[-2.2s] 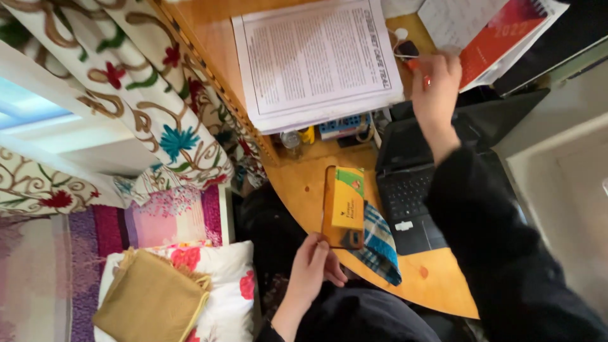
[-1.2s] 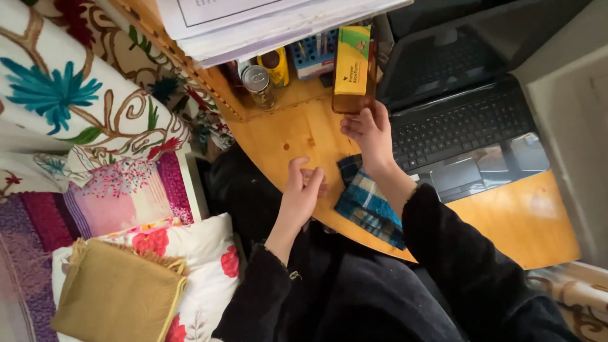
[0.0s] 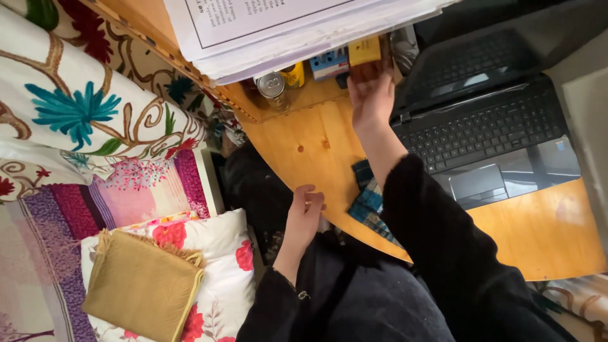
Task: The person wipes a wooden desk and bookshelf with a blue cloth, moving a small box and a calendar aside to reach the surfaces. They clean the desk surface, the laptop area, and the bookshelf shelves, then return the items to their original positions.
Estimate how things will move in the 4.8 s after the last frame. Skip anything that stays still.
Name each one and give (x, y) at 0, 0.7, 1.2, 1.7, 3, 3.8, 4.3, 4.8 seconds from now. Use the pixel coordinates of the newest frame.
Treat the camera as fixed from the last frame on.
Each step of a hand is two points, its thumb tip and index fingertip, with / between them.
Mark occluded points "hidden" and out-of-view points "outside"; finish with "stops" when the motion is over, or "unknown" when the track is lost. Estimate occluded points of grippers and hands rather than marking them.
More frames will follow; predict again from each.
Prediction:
blue plaid cloth: (369, 201) (369, 201) (364, 199) (348, 131) hidden (359, 208) (373, 218) (386, 216)
floral embroidered curtain: (95, 100) (95, 100) (95, 100) (95, 100) (95, 100) outside outside (102, 4)
left hand: (321, 194)/(315, 189) (314, 203)/(308, 195) (316, 201)/(312, 199) (305, 209)/(302, 206) outside unknown
right hand: (389, 70)/(391, 73) (371, 110)/(367, 116) (373, 215)/(362, 200) (346, 146)/(338, 116) unknown

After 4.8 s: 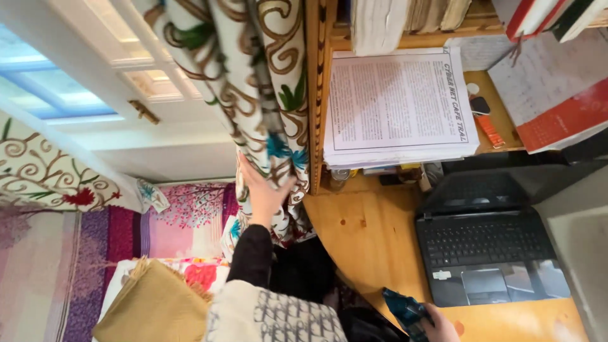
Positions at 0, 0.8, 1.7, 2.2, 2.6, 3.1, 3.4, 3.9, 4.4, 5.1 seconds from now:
blue plaid cloth: (407, 312) (385, 321) (399, 300) (398, 305) (398, 298) (421, 282) (430, 272) (442, 277) (432, 269) (434, 290)
floral embroidered curtain: (255, 105) (225, 102) (225, 111) (352, 30) stops
left hand: (294, 177)/(239, 156) (273, 174)/(260, 178) (263, 163)/(269, 170) (276, 208)/(272, 175) (327, 259)/(329, 240) (372, 236)/(376, 239) (430, 267)/(431, 265) (417, 245)/(395, 244) (401, 235)/(388, 232) (398, 272)/(397, 266)
right hand: (421, 320)/(419, 302) (411, 337)/(404, 321) (415, 311)/(413, 296) (409, 312)/(407, 290) (412, 306)/(415, 292) (424, 290)/(434, 282) (443, 286)/(433, 278) (505, 284)/(489, 280) (473, 290)/(499, 268) (472, 318)/(472, 302)

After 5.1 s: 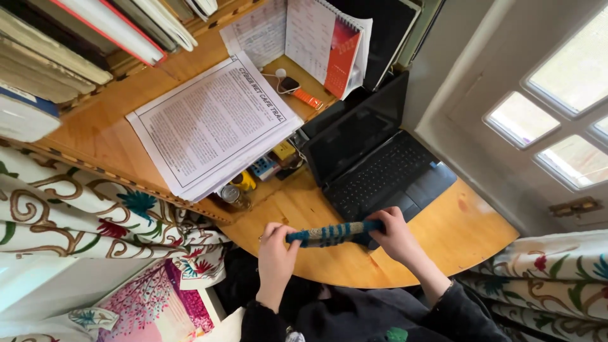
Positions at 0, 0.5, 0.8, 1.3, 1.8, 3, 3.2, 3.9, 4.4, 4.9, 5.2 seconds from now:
blue plaid cloth: (334, 233) (333, 229) (335, 224) (322, 208) (320, 191) outside outside outside outside outside outside
bunch of books and notebooks, one red-edged: (133, 24) (133, 24) (133, 24) (133, 24) (133, 24) outside outside outside outside outside outside
left hand: (298, 239)/(295, 236) (298, 217)/(291, 226) (286, 211)/(286, 227) (305, 203)/(313, 203) (211, 106)/(150, 53) outside outside outside outside outside outside
right hand: (373, 231)/(369, 220) (372, 202)/(374, 210) (368, 206)/(371, 205) unknown

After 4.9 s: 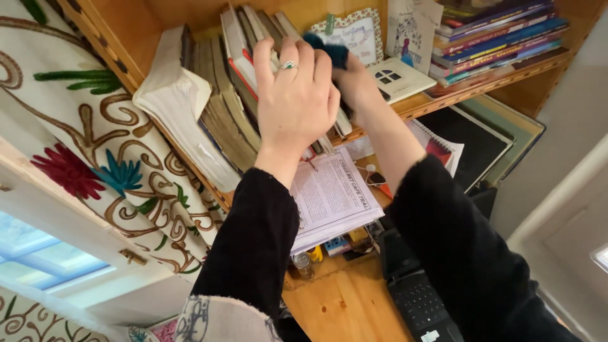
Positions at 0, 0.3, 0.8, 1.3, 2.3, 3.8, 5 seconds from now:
blue plaid cloth: (329, 53) (338, 66) (462, 93) (366, 153) (379, 128) (354, 118) (330, 137)
black calculator: (382, 94) (393, 91) (379, 94) (364, 98) (362, 106) stops
bunch of books and notebooks, one red-edged: (285, 76) (281, 75) (286, 75) (289, 75) (289, 76) (288, 90) (289, 87)
left hand: (326, 73)/(315, 60) (319, 68)/(309, 59) (326, 70)/(314, 57) (329, 69)/(318, 56) (328, 63)/(326, 43) (269, 31)/(265, 61) (268, 25)/(267, 53)
right hand: (322, 68)/(320, 55) (333, 76)/(324, 64) (469, 84)/(477, 69) (365, 133)/(360, 99) (398, 102)/(397, 89) (350, 121)/(358, 105) (333, 151)/(332, 131)

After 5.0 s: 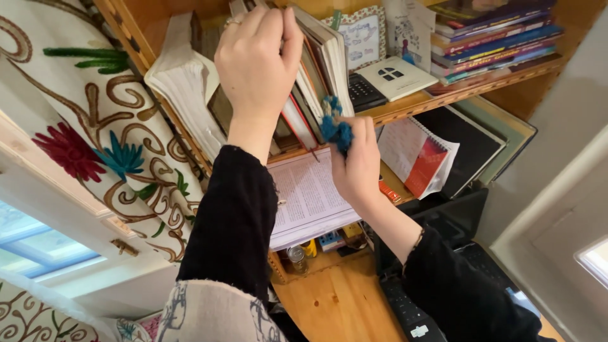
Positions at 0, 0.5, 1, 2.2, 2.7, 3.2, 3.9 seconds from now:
blue plaid cloth: (335, 128) (330, 101) (325, 109) (337, 193) (346, 193) (366, 152) (324, 81)
bunch of books and notebooks, one red-edged: (299, 76) (301, 68) (303, 71) (311, 76) (312, 74) (311, 74) (302, 72)
left hand: (285, 11)/(282, 39) (293, 15)/(288, 34) stops
right hand: (337, 142)/(338, 122) (333, 119)/(330, 88) (329, 132)/(327, 90) (335, 184)/(341, 173) (346, 179)/(347, 170) (359, 140)/(370, 133) (323, 95)/(315, 63)

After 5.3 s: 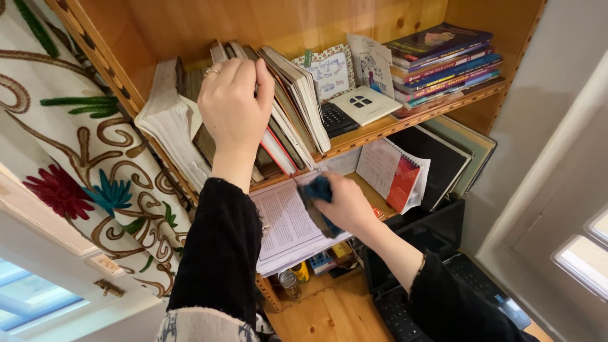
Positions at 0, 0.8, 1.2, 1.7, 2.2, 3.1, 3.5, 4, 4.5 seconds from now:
blue plaid cloth: (319, 198) (286, 114) (300, 137) (315, 162) (316, 209) (322, 174) (285, 130) (300, 178) (312, 199)
left hand: (256, 62)/(256, 78) (260, 60)/(258, 82) (260, 61)/(259, 78) (257, 61)/(257, 79) (258, 61)/(258, 76) (276, 92)/(288, 65) (280, 79)/(286, 62) (278, 78)/(282, 62) (269, 75)/(279, 60)
right hand: (318, 199)/(317, 183) (297, 134)/(284, 87) (312, 155)/(299, 118) (324, 177)/(314, 148) (317, 216)/(311, 202) (317, 189)/(313, 160) (315, 142)/(284, 111) (316, 181)/(297, 148) (334, 208)/(314, 178)

